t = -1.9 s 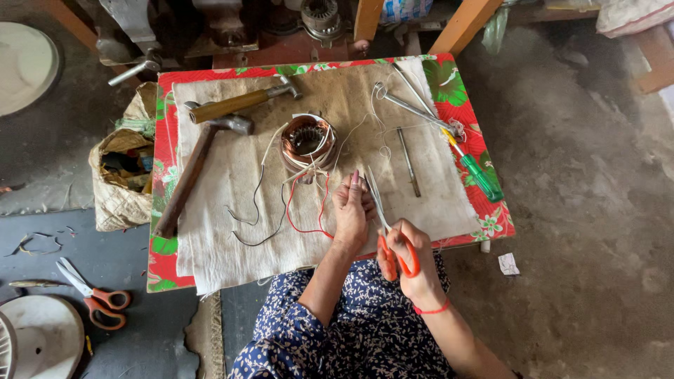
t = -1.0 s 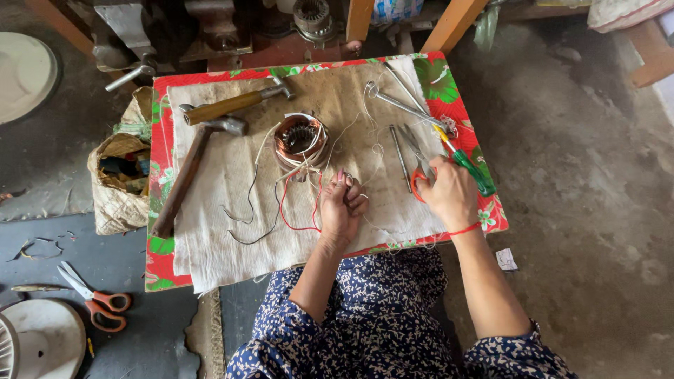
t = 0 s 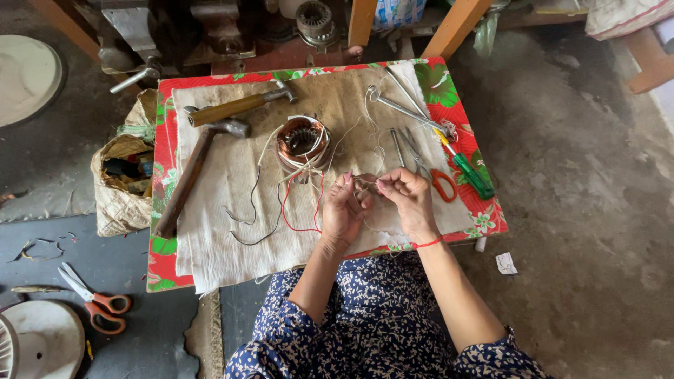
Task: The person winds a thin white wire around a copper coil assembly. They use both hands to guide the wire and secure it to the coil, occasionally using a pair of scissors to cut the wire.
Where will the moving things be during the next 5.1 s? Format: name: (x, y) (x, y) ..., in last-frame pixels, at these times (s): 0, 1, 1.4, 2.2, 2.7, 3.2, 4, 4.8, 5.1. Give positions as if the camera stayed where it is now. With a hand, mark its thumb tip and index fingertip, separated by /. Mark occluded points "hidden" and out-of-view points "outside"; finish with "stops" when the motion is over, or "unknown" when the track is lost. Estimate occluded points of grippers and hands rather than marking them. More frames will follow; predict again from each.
thin white wire: (364, 181) (375, 182) (355, 195) (378, 184) (360, 176) (368, 201) (384, 193) (308, 214) (305, 207)
left hand: (348, 179)/(355, 179) (363, 194)/(365, 195) (307, 181)/(315, 187) (371, 203)/(377, 196) (367, 193)/(373, 204) (393, 228)/(405, 231) (445, 288)/(431, 273) (309, 228)/(308, 225) (302, 228)/(305, 222)
right hand: (378, 184)/(379, 183) (405, 165)/(396, 172) (386, 195)/(380, 206) (380, 162)/(370, 169) (356, 144)/(363, 156) (359, 143)/(362, 151) (375, 144)/(386, 134) (299, 202)/(310, 204) (300, 203)/(313, 209)

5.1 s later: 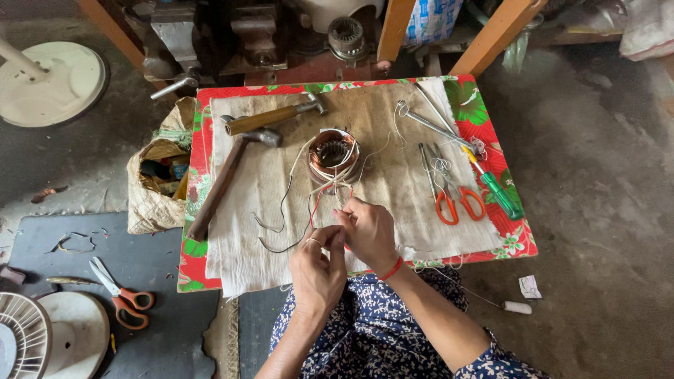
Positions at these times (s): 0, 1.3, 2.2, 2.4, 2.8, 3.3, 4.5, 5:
thin white wire: (339, 216) (379, 242) (401, 220) (389, 198) (360, 218) (334, 197) (386, 208) (353, 203)
left hand: (338, 237)/(340, 231) (359, 258)/(363, 266) (382, 209)/(381, 221) (367, 227)/(371, 236) (414, 290)/(400, 292) (345, 222)/(346, 230) (362, 252)/(353, 261) (366, 259)/(363, 257)
right hand: (334, 212)/(345, 219) (395, 238)/(403, 234) (445, 257)/(429, 250) (454, 179)/(423, 185) (346, 188)/(331, 184) (375, 180)/(358, 182) (314, 161)/(310, 163) (357, 192)/(345, 187)

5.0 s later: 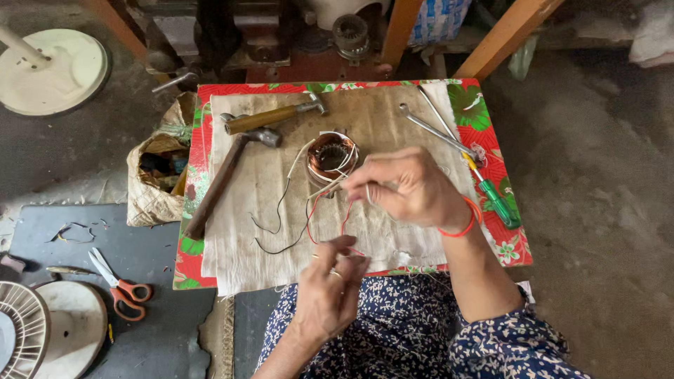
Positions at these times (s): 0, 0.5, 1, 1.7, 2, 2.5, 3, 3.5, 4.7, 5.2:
thin white wire: (353, 205) (301, 205) (308, 202) (355, 180) (358, 182) (401, 183) (367, 194) (358, 180) (342, 182) (345, 182)
left hand: (363, 262)/(360, 260) (207, 231)/(228, 230) (4, 329)/(55, 315) (210, 156)/(206, 150) (299, 202)/(292, 184) (417, 209)/(429, 235) (317, 202)/(333, 219) (261, 171)/(284, 187) (315, 183)/(318, 176) (323, 180)/(320, 172)
right hand: (358, 194)/(345, 190) (425, 162)/(425, 145) (414, 157)/(412, 155) (413, 119)/(416, 117) (403, 149)/(412, 155) (407, 145)/(401, 143) (423, 227)/(418, 222) (422, 166)/(423, 163) (392, 164)/(382, 158) (392, 164)/(381, 158)

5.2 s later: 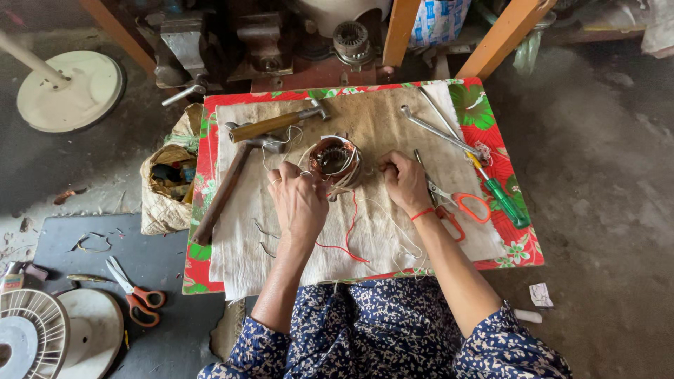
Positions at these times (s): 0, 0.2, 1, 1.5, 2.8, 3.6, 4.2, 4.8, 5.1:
thin white wire: (345, 187) (342, 188) (276, 183) (286, 184) (280, 186) (296, 189) (293, 200) (330, 198) (328, 197)
left hand: (322, 186)/(319, 179) (319, 175)/(315, 169) (59, 231)/(84, 240) (260, 195)/(247, 190) (331, 173)/(322, 170) (257, 188)/(245, 192) (241, 212)/(232, 199) (336, 186)/(325, 187) (321, 176)/(311, 181)
right hand: (393, 168)/(382, 162) (393, 169)/(384, 163) (401, 164)/(397, 158) (396, 166)/(393, 162) (394, 167)/(389, 161) (358, 212)/(359, 209) (343, 204)/(344, 203) (340, 205)/(340, 200) (343, 206)/(346, 205)

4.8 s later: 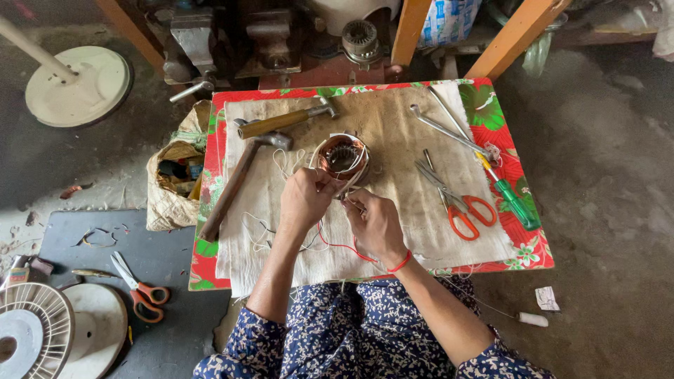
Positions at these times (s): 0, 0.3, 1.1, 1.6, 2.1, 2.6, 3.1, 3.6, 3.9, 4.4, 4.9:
thin white wire: (335, 194) (333, 193) (304, 215) (338, 194) (340, 191) (333, 188) (334, 181) (333, 177) stops
left hand: (341, 182)/(330, 183) (326, 172)/(317, 176) (277, 217)/(263, 205) (339, 176)/(330, 182) (336, 174)/(330, 177) (331, 176)/(330, 177) (327, 168)/(323, 170) (328, 176)/(329, 174) (340, 180)/(338, 178) (330, 183)/(327, 177) (331, 178)/(327, 177)
right hand: (345, 201)/(345, 196) (349, 203)/(351, 201) (359, 194)/(347, 203) (352, 203)/(348, 207) (348, 202)/(345, 207) (346, 194)/(344, 193) (343, 170)/(343, 166) (330, 163)/(333, 161) (329, 163)/(331, 161) stops

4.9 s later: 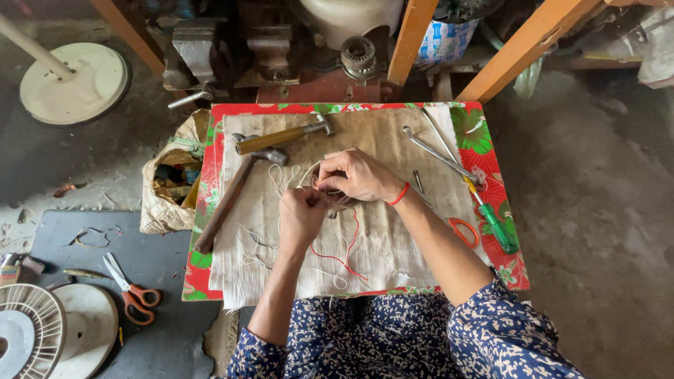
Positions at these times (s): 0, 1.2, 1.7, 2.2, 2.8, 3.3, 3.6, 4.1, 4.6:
right hand: (324, 187)/(325, 183) (336, 204)/(332, 192) (335, 199)/(331, 192) (337, 201)/(335, 190) (345, 195)/(343, 190) (344, 194)/(343, 187) (351, 187)/(345, 185) (337, 199)/(340, 188) (344, 194)/(337, 188)

